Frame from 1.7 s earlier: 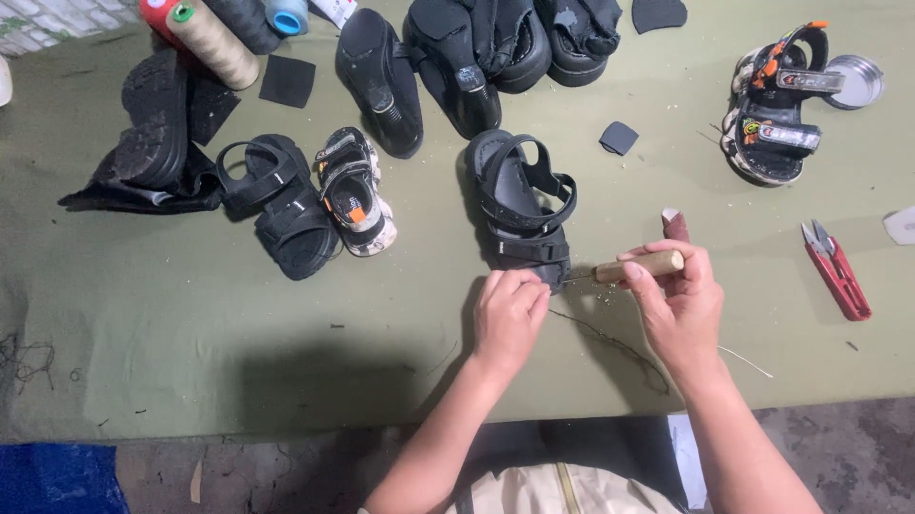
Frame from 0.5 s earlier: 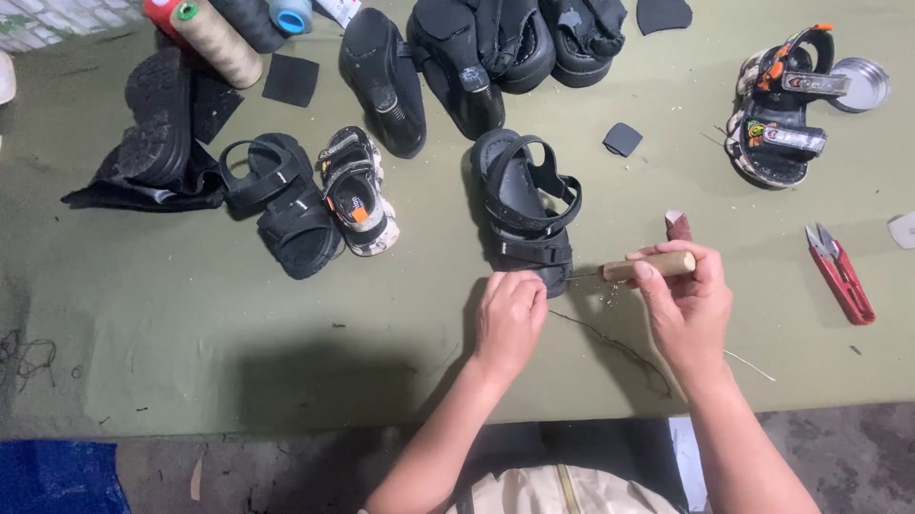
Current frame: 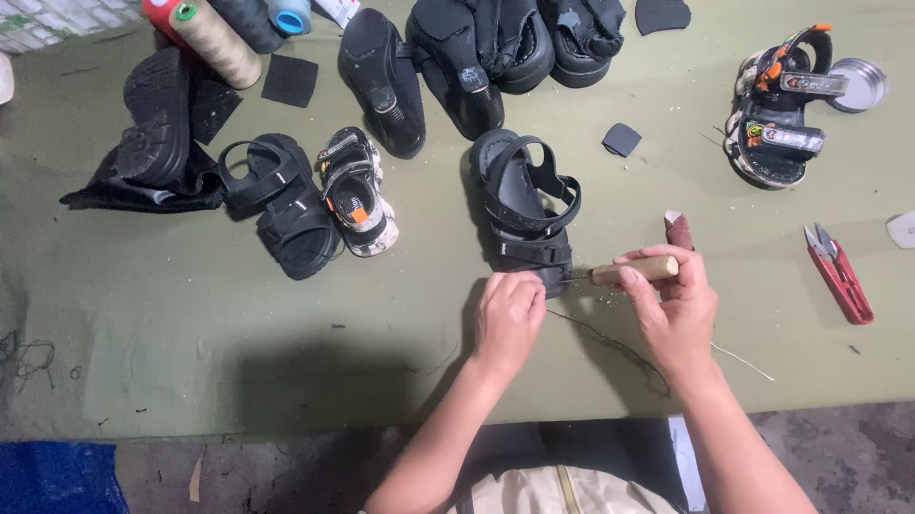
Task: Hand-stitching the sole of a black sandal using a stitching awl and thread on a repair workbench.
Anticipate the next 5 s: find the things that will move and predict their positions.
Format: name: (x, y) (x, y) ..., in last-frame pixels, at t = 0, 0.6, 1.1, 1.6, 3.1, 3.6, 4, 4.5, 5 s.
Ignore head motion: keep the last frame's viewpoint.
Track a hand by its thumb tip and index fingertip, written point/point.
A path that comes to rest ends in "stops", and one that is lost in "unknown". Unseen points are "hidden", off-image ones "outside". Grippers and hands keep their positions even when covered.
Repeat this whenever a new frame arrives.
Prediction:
wooden-handled stitching awl: (631, 271) (625, 274) (588, 296) (587, 288) (571, 256) (640, 237) (653, 245) (671, 237) (660, 238)
left hand: (537, 290)/(540, 293) (539, 290)/(542, 293) (542, 293)/(543, 293) (542, 294)/(543, 295) (547, 293)/(548, 288) (550, 285)/(553, 283) (553, 285)/(556, 281) (564, 279)/(568, 275) (562, 281)/(569, 274)
right hand: (625, 269)/(646, 250) (617, 275)/(640, 254) (577, 305)/(579, 283) (573, 296)/(578, 274) (557, 273)/(573, 252) (631, 231)/(642, 225) (642, 250)/(650, 221) (670, 237)/(676, 212) (653, 241)/(659, 214)

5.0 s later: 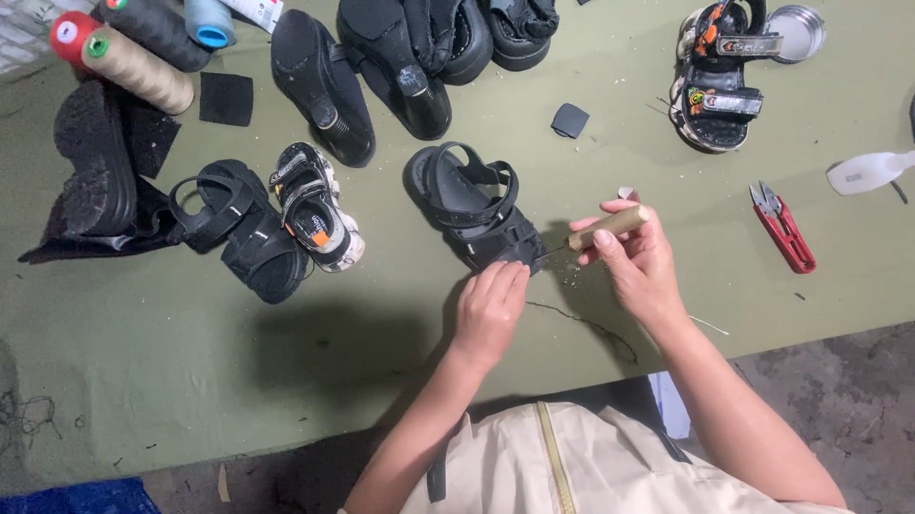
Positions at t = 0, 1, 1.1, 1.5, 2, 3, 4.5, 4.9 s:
wooden-handled stitching awl: (606, 228) (579, 253) (569, 265) (552, 282) (553, 286) (640, 259) (598, 274) (566, 292)
right hand: (600, 232)/(604, 204) (563, 262)/(577, 234) (550, 276)/(562, 248) (542, 290)/(545, 269) (538, 293)/(544, 272) (620, 263)/(639, 245) (579, 279)/(595, 263) (549, 296)/(556, 281)

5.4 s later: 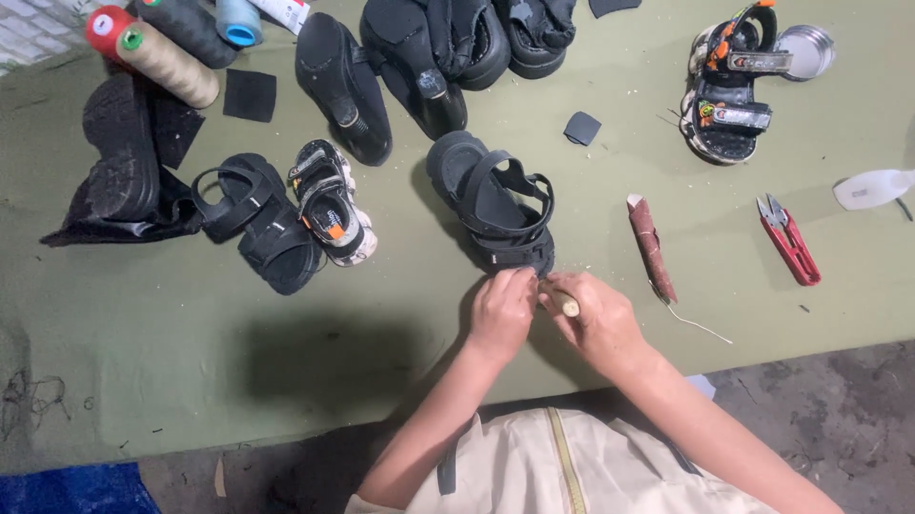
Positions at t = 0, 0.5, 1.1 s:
wooden-handled stitching awl: (560, 300) (610, 276) (630, 272)
right hand: (546, 300)/(553, 286) (585, 275)/(609, 271) (607, 276)/(635, 265)

